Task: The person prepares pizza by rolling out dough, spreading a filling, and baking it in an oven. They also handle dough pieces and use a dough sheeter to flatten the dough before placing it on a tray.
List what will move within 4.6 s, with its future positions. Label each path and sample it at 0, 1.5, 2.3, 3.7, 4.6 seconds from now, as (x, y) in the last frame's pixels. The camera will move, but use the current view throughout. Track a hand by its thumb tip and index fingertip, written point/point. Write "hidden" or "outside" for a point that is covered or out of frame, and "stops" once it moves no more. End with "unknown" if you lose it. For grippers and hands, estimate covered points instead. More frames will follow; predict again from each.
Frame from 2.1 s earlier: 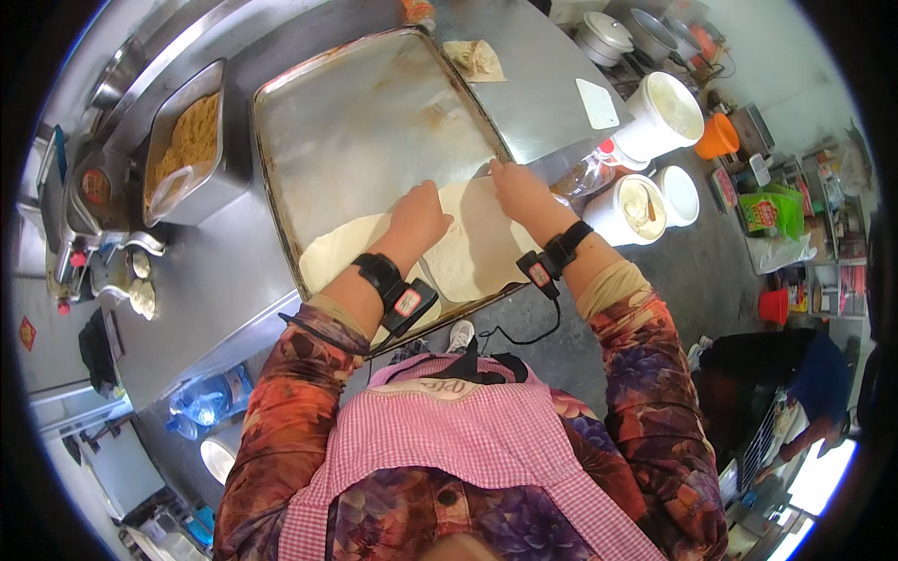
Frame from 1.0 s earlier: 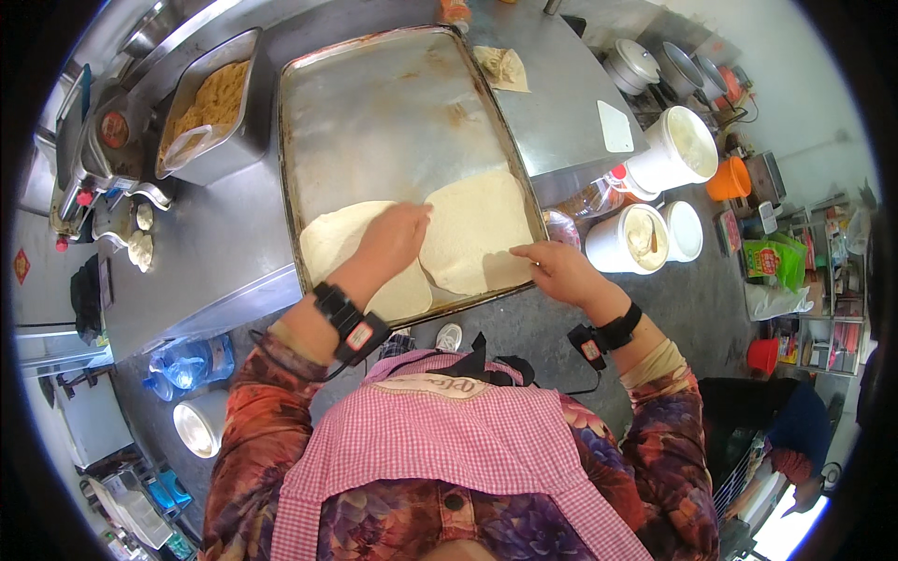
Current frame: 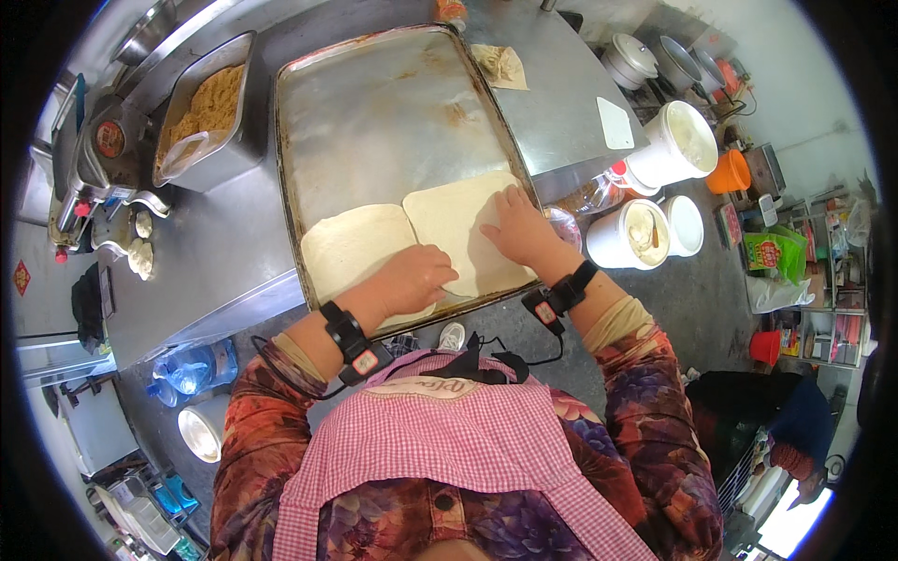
piece of white dough: (142, 264) (142, 264) (142, 264) (171, 326) (115, 297)
left hand: (442, 286)/(449, 274) (430, 335)/(443, 297) (310, 339)/(310, 327) (166, 331)/(167, 324) (104, 302)/(105, 286)
right hand: (485, 224)/(504, 192) (482, 297)/(481, 255) (438, 270)/(432, 238) (217, 342)/(203, 315) (104, 311)/(101, 282)

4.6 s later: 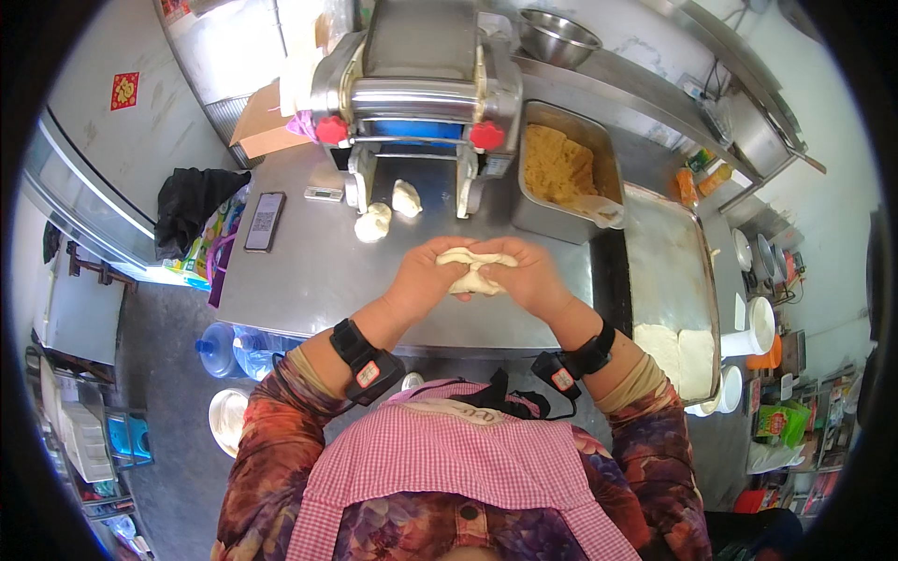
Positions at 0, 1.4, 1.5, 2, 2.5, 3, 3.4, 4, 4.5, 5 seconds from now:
piece of white dough: (476, 271) (418, 72) (418, 69) (452, 73) (415, 76) (404, 154) (409, 173) (469, 249) (647, 302) (660, 265)
left hand: (466, 266)/(475, 248) (367, 76)/(382, 68) (369, 82)/(383, 72) (422, 89)/(437, 68) (398, 131)/(404, 128) (390, 158)/(386, 144) (375, 200)/(374, 177) (412, 288)/(429, 280) (617, 269)/(616, 261) (639, 288)/(644, 282)
right hand: (477, 281)/(469, 239) (462, 76)/(459, 78) (461, 78)/(453, 77) (498, 134)/(479, 121) (502, 166)/(486, 155) (440, 161)/(435, 159) (440, 188)/(435, 163) (494, 227)/(478, 200) (693, 290)/(676, 268) (678, 303)/(673, 290)

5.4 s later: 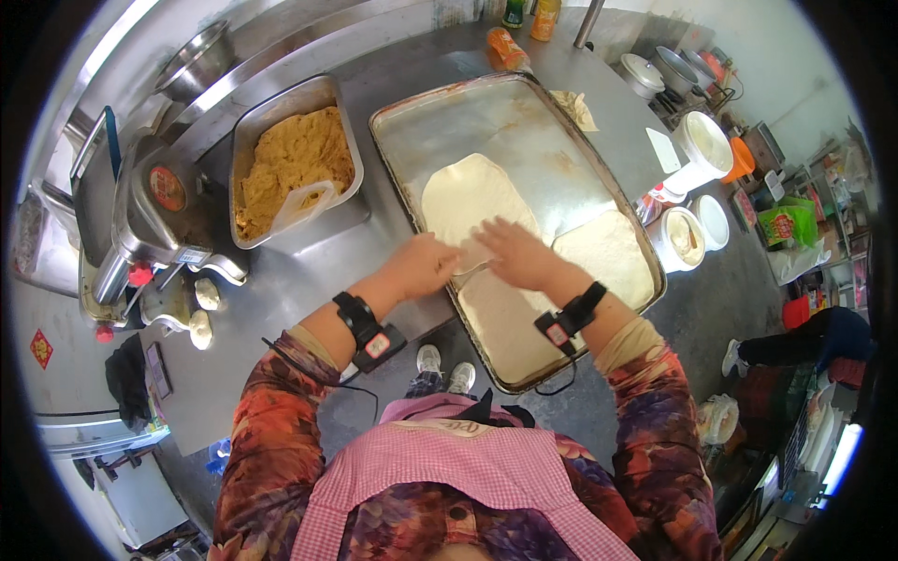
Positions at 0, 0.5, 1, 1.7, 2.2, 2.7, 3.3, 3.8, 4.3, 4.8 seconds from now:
piece of white dough: (208, 295) (208, 295) (208, 295) (208, 295) (208, 295) (208, 295) (208, 295) (208, 295) (210, 300) (221, 319)
left hand: (453, 269)/(456, 263) (416, 181)/(414, 180) (442, 241)/(448, 232) (455, 276)/(454, 274) (456, 293)/(459, 279) (415, 301)/(422, 291) (368, 326)/(374, 316) (326, 348)/(328, 337) (229, 312)/(210, 294) (238, 339)/(237, 322)
right hand: (493, 263)/(477, 238) (464, 287)/(448, 265) (473, 186)/(472, 159) (468, 197)/(472, 170) (507, 279)/(504, 250) (487, 191)/(490, 171) (476, 292)/(451, 266) (506, 299)/(496, 282) (543, 347)/(533, 319) (319, 384)/(302, 367)

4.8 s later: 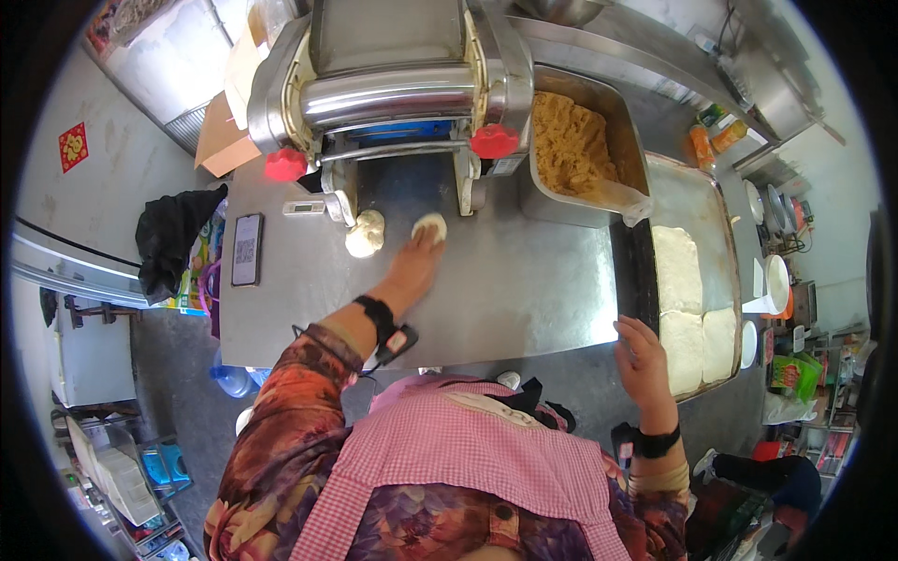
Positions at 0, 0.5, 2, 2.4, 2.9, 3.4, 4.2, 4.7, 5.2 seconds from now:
piece of white dough: (429, 230) (444, 285) (386, 61) (406, 56) (380, 58) (398, 154) (412, 214) (635, 325) (747, 275)
left hand: (431, 260)/(440, 242) (430, 277)/(443, 247) (323, 86)/(349, 64) (366, 99)/(381, 68) (395, 171)/(422, 167) (375, 164)/(369, 143) (388, 265)/(397, 243) (536, 319)/(542, 295) (736, 247)/(728, 240)
right hand: (621, 345)/(618, 326) (476, 282)/(465, 241) (456, 68)/(436, 61) (510, 120)/(478, 99) (548, 198)/(525, 188) (432, 197)/(430, 183) (469, 248)/(456, 215) (648, 322)/(607, 294) (771, 282)/(764, 271)

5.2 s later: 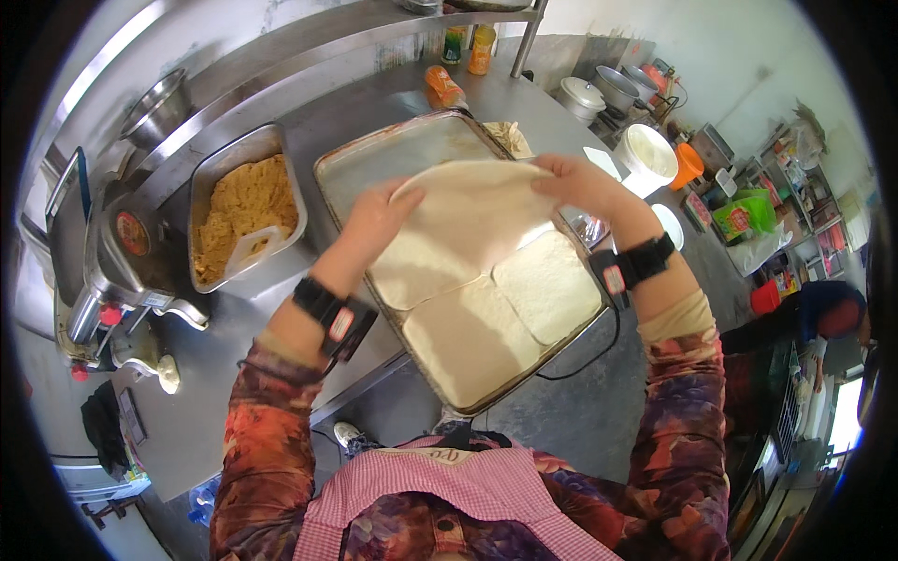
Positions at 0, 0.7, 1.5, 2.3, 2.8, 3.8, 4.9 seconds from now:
piece of white dough: (474, 213) (499, 199) (499, 204) (501, 217) stops
left hand: (420, 197)/(419, 192) (479, 221)/(477, 222) (448, 238)/(435, 208) (508, 305)/(504, 262) (491, 309)/(492, 271) (367, 394)/(362, 365) (189, 396)/(173, 383)
right hand: (534, 190)/(518, 181) (510, 250)/(502, 221) (468, 258)/(463, 215) (519, 292)/(514, 257) (496, 271)/(495, 234) (410, 249)/(414, 215) (479, 348)/(464, 317)

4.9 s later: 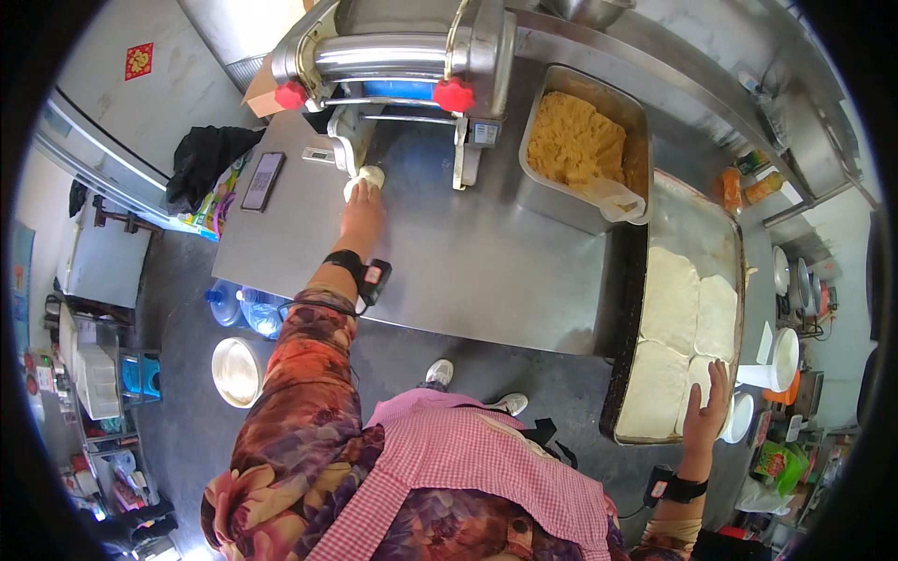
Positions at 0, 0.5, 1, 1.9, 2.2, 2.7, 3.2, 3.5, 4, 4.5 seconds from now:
piece of white dough: (365, 182) (384, 204) (417, 210) (446, 336) (490, 352) (408, 235) (387, 167) (395, 37) (400, 10) (418, 9)
left hand: (378, 207)/(371, 183) (384, 216)/(390, 205) (420, 229)/(427, 226) (439, 314)/(447, 307) (466, 353)/(483, 325) (409, 237)/(420, 210) (391, 173)/(399, 154) (356, 41)/(371, 20) (352, 23)/(371, 12) (373, 39)/(396, 14)
right hand: (700, 387)/(712, 364) (664, 395)/(677, 366) (625, 375)/(632, 345) (553, 366)/(556, 344) (508, 333)/(491, 311) (418, 238)/(424, 206) (398, 175)/(403, 149) (432, 39)/(429, 26) (460, 31)/(448, 27) (481, 123)/(451, 100)

